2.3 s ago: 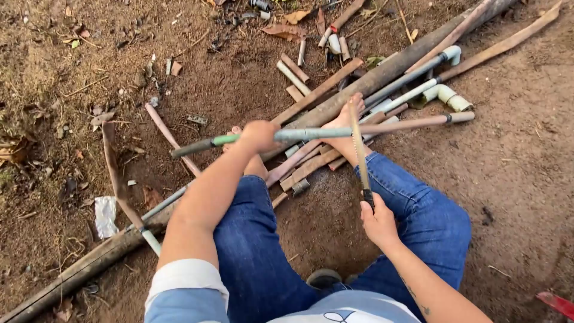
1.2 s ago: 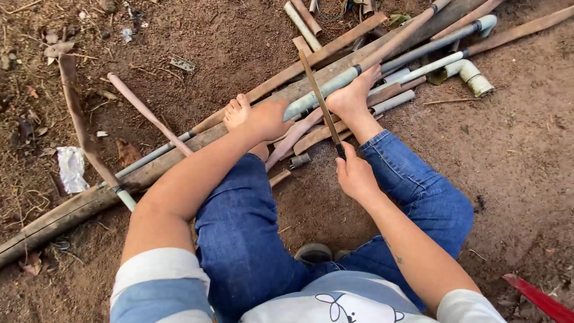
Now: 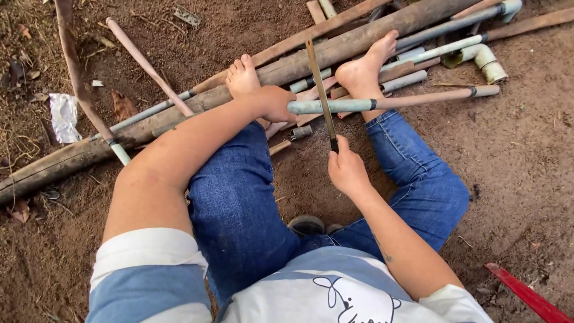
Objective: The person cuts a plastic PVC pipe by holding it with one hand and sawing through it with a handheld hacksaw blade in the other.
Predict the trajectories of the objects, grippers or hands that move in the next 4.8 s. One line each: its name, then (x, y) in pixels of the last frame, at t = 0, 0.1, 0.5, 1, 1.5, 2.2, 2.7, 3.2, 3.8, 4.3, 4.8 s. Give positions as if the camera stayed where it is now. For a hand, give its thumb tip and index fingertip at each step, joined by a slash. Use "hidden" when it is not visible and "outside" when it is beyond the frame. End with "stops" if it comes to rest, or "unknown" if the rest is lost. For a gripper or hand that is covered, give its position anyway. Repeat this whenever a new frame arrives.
long pipe with black, green, pale blue and pink sections: (328, 106) (328, 105) (332, 100) (326, 94) (316, 98) (325, 86) (342, 67) (401, 26) (389, 26) (383, 16) (352, 40)
hand saw blade with black handle: (323, 99) (324, 104) (330, 103) (324, 110) (316, 117) (325, 106) (340, 86) (384, 45) (367, 47) (365, 56) (339, 80)
left hand: (298, 124)/(291, 101) (300, 121)/(293, 98) (304, 117)/(296, 96) (294, 108)/(287, 92) (299, 108)/(287, 93) (296, 106)/(287, 88) (307, 100)/(305, 77) (317, 66)/(323, 47) (312, 48)/(308, 28) (313, 49)/(302, 30) (292, 62)/(287, 49)
right hand: (333, 153)/(336, 140) (333, 157)/(335, 144) (329, 160)/(328, 148) (326, 159)/(323, 150) (322, 159)/(318, 156) (330, 148)/(319, 154) (346, 141)/(333, 143) (376, 144)/(344, 143) (371, 152)/(346, 153) (371, 150)/(343, 153) (354, 146)/(332, 161)

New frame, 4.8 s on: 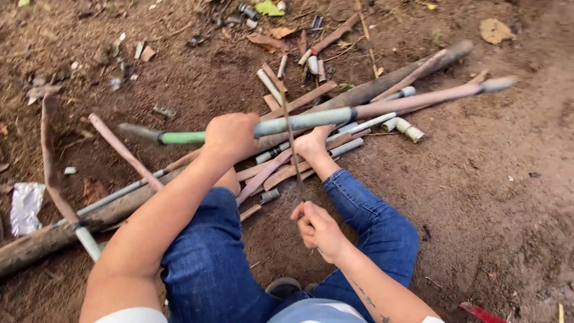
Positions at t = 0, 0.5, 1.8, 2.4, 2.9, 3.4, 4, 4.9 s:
long pipe with black, green, pale blue and pink sections: (298, 122) (292, 122) (302, 122) (291, 140) (281, 150) (265, 144) (275, 150) (262, 145)
hand saw blade with black handle: (292, 148) (285, 131) (292, 122) (283, 150) (275, 162) (263, 164) (265, 143) (257, 158)
left hand: (255, 138)/(251, 129) (247, 142)/(242, 137) (258, 141)/(258, 130) (254, 153)/(252, 150) (248, 165)/(241, 158) (230, 149)/(224, 139) (237, 162)/(232, 153) (235, 167)/(222, 146)
right hand: (310, 197)/(294, 212) (301, 179)/(289, 196) (303, 170)/(292, 185) (294, 178)/(279, 192) (293, 189)/(275, 199) (278, 196)/(265, 210) (281, 178)/(267, 191) (273, 195)/(263, 215)

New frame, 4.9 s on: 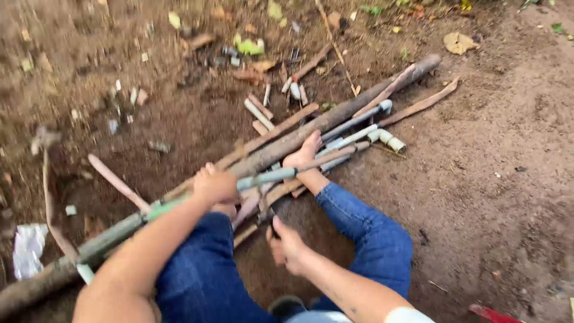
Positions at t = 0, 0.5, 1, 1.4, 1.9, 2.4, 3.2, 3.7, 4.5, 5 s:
long pipe with black, green, pale blue and pink sections: (264, 179) (270, 156) (283, 139) (291, 146) (289, 144) (280, 149) (307, 167) (303, 177) (289, 197) (292, 196)
hand saw blade with black handle: (258, 190) (301, 155) (335, 147) (328, 144) (337, 142) (275, 163) (302, 171) (306, 188) (287, 198) (287, 202)
left hand: (241, 202)/(227, 185) (237, 183)/(230, 172) (254, 163)/(235, 155) (251, 165)/(241, 156) (255, 168)/(243, 154) (254, 179)/(243, 166) (280, 184)/(265, 175) (280, 189)/(269, 177) (267, 211)/(258, 207) (264, 208)/(260, 207)
right hand: (278, 223)/(271, 243) (315, 215)/(296, 233) (328, 212)/(315, 217) (316, 215)/(317, 212) (318, 211)/(317, 199) (302, 215)/(296, 207) (317, 230)/(315, 222) (320, 232)/(317, 218) (305, 242)/(307, 227) (305, 249)/(307, 234)

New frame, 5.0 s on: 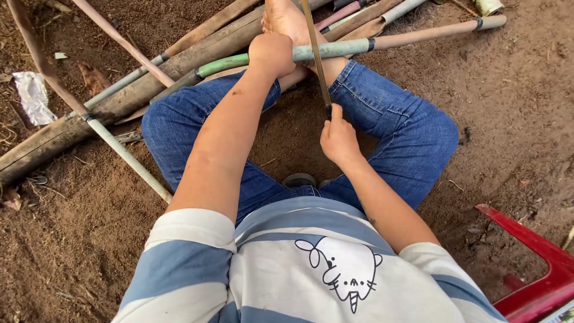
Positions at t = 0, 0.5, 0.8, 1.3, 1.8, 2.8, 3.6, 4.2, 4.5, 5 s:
hand saw blade with black handle: (317, 58) (317, 57) (314, 37) (312, 27) (314, 38) (314, 29) (313, 81) (313, 63) (309, 47) (320, 53)
right hand: (328, 123)/(335, 105) (323, 126)/(330, 106) (316, 108)/(320, 90) (312, 91)/(317, 84) (322, 88)/(306, 110) (321, 83)/(306, 103) (320, 121)/(306, 141) (319, 111)/(309, 136) (317, 93)/(306, 114) (322, 101)/(311, 123)

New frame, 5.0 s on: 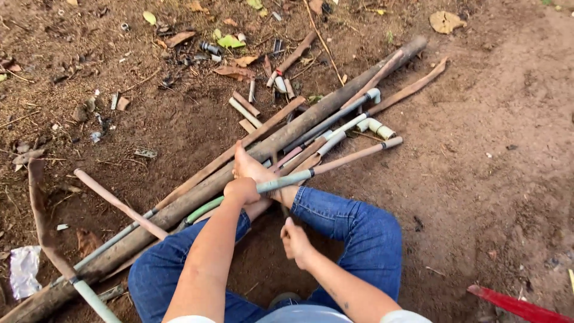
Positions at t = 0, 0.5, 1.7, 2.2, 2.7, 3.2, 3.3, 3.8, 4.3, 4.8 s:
long pipe with black, green, pale blue and pink sections: (282, 182) (281, 180) (275, 193) stops
hand saw blade with black handle: (281, 188) (276, 184) (272, 187) (270, 188) (268, 194) (268, 199) (267, 194) (269, 195) stops
left hand: (253, 199)/(249, 202) (257, 194)/(249, 189) (257, 217)/(245, 218) (253, 204)/(249, 204) stops
right hand: (290, 222)/(285, 241) (287, 214)/(278, 224) (286, 221)/(276, 232) (283, 219)/(275, 233) (282, 228)/(275, 243) (283, 235)/(276, 249) (283, 230)/(276, 244) (284, 231)/(277, 246) (284, 233)/(277, 248) (286, 235)/(279, 251)

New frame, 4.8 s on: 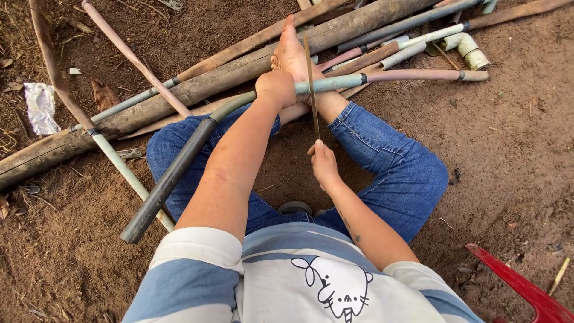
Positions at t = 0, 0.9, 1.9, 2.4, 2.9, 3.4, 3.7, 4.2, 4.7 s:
hand saw blade with black handle: (312, 92) (313, 88) (310, 84) (310, 81) (310, 80) (307, 76) (309, 85) (306, 92) (307, 92)
right hand: (320, 139)/(308, 153) (320, 137)/(308, 151) (319, 132)/(307, 148) (318, 129)/(307, 145) (317, 128)/(307, 143) (314, 125)/(304, 141) (314, 132)/(303, 147) stops

